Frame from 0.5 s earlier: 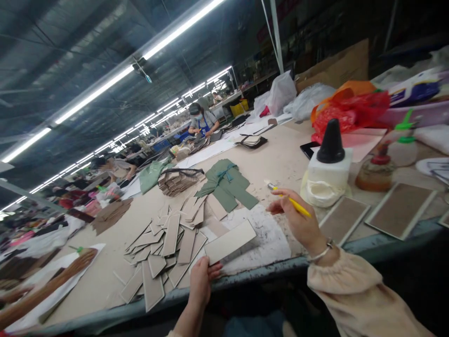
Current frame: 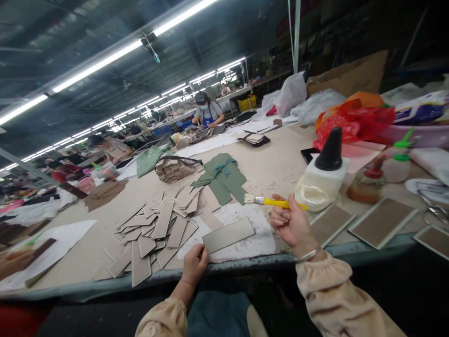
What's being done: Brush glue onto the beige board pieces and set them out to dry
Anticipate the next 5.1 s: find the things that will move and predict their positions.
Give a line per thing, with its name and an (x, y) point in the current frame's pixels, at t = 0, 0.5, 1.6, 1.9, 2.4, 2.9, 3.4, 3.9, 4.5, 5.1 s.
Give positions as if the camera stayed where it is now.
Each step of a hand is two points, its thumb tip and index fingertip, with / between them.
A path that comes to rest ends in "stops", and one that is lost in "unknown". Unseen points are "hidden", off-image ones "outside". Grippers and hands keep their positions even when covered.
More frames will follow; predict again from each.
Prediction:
yellow-handled glue brush: (275, 203) (301, 208) (248, 218) (245, 222) (227, 230) (248, 225) (257, 218) (234, 234) (263, 220) (224, 250)
pale board with dark edges: (229, 235) (232, 238) (227, 238) (224, 236) (218, 232) (224, 233) (226, 232) (225, 233) (229, 232) (229, 232)
left hand: (207, 248)/(207, 254) (210, 247)/(209, 252) (207, 247)/(208, 245) (215, 253)/(219, 256) stops
right hand: (290, 193)/(277, 197) (307, 201)/(307, 204) (247, 212)/(246, 216) (240, 217)/(243, 223) (221, 227)/(224, 233) (244, 220)/(248, 228) (252, 213)/(257, 220) (229, 231)/(232, 236) (255, 218)/(257, 221) (220, 251)/(220, 254)

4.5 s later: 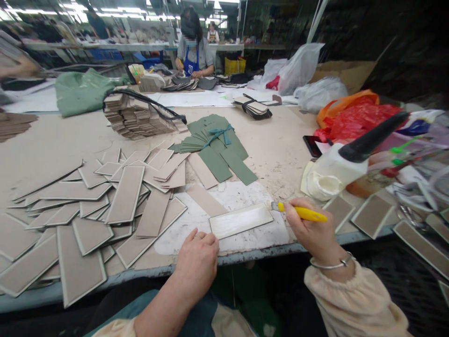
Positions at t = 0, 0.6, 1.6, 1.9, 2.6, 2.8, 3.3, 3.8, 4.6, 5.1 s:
yellow-handled glue brush: (295, 211) (238, 246) (280, 207) (276, 213) (295, 203) (291, 201) (286, 200) (287, 201) (283, 204) (300, 198)
thin beige rectangular panel: (206, 200) (206, 200) (206, 200) (206, 200) (206, 200) (206, 200) (210, 205) (210, 211) (240, 218) (255, 212)
left hand: (216, 249)/(218, 252) (216, 247)/(218, 252) (217, 245)/(218, 251) (217, 244)/(218, 250) (209, 221)/(208, 224) (201, 204)/(203, 190) (202, 206)/(197, 191) (198, 214)/(199, 201) (225, 215)/(222, 225) (205, 223)/(201, 230)
right hand: (284, 207)/(282, 210) (234, 248)/(231, 250) (277, 202)/(277, 215) (275, 207)/(274, 217) (295, 197)/(291, 201) (290, 198)/(283, 197) (283, 202)/(277, 196) (283, 204)/(277, 198) (277, 211)/(272, 211) (288, 200)/(290, 197)

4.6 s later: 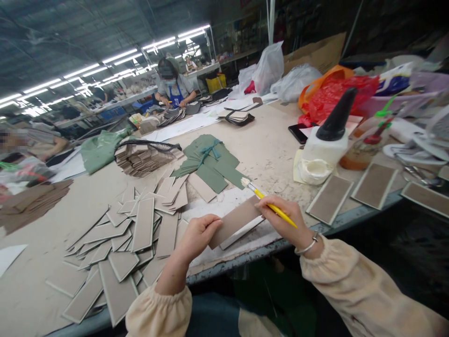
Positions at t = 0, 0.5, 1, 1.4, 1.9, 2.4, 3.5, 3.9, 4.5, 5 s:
yellow-handled glue brush: (266, 199) (284, 190) (270, 200) (267, 200) (264, 200) stops
thin beige rectangular panel: (235, 221) (251, 213) (243, 222) stops
left hand: (221, 222)/(222, 231) (209, 233)/(208, 240) (219, 243)/(214, 252) stops
right hand: (262, 208)/(259, 208) (274, 195)/(276, 191) (263, 205)/(264, 201) (261, 206)/(261, 203) (258, 205)/(258, 203) (259, 205)/(258, 204) stops

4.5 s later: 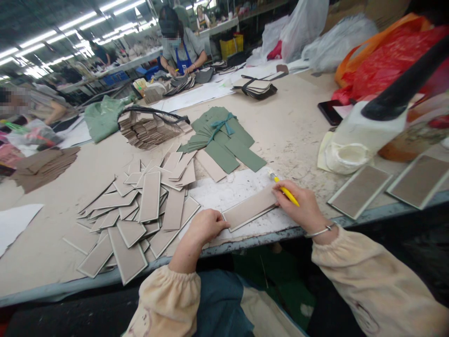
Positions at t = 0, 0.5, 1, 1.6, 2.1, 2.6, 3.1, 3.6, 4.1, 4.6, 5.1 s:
left hand: (228, 224)/(221, 232) (228, 224)/(221, 232) (228, 223)/(221, 232) (228, 225)/(222, 231) (228, 225)/(222, 232) (229, 225)/(223, 232) (228, 225)/(221, 232) (228, 225)/(221, 232) (227, 225)/(221, 225) (227, 226)/(230, 215) (239, 229)/(232, 219)

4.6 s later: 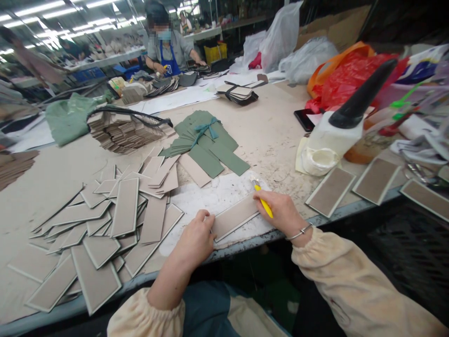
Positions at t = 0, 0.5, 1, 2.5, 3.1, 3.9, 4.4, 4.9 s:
yellow-handled glue brush: (261, 196) (261, 196) (262, 196) (268, 194) (274, 189) (262, 203) (272, 189) (277, 183)
pale board with dark edges: (235, 217) (235, 217) (236, 217) (240, 215) (241, 215) (233, 219) (238, 214) (232, 198)
thin beige rectangular panel: (235, 216) (235, 216) (236, 216) (240, 214) (241, 214) (233, 218) (238, 214) (232, 198)
left hand: (212, 234)/(215, 222) (224, 236)/(217, 225) (223, 236)/(217, 224) (223, 235)/(222, 224) (222, 236)/(220, 220) (222, 234)/(216, 215) (222, 218)/(215, 221) (204, 201)/(209, 198)
right hand: (259, 202)/(253, 199) (259, 202)/(253, 199) (261, 203)/(254, 199) (261, 202)/(265, 198) (272, 198)/(268, 193) (254, 215)/(254, 208) (261, 201)/(265, 193) (263, 186)/(272, 185)

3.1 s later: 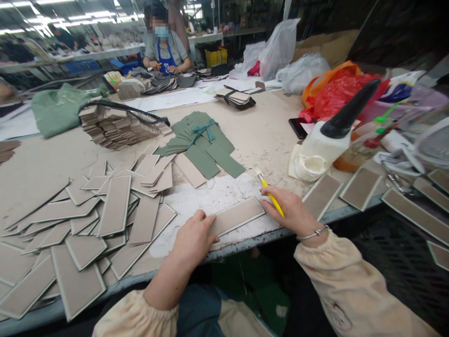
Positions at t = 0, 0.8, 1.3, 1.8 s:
yellow-handled glue brush: (269, 192) (256, 206) (266, 192) (271, 186)
pale board with dark edges: (235, 217) (227, 221) (233, 216) (227, 200)
thin beige rectangular panel: (235, 216) (227, 220) (233, 216) (227, 200)
left hand: (216, 237)/(214, 222) (216, 236)/(210, 217) (217, 219)/(209, 222) (199, 201)/(204, 198)
right hand: (266, 201)/(262, 196) (248, 217)/(248, 211) (255, 203)/(260, 196) (259, 188)/(267, 188)

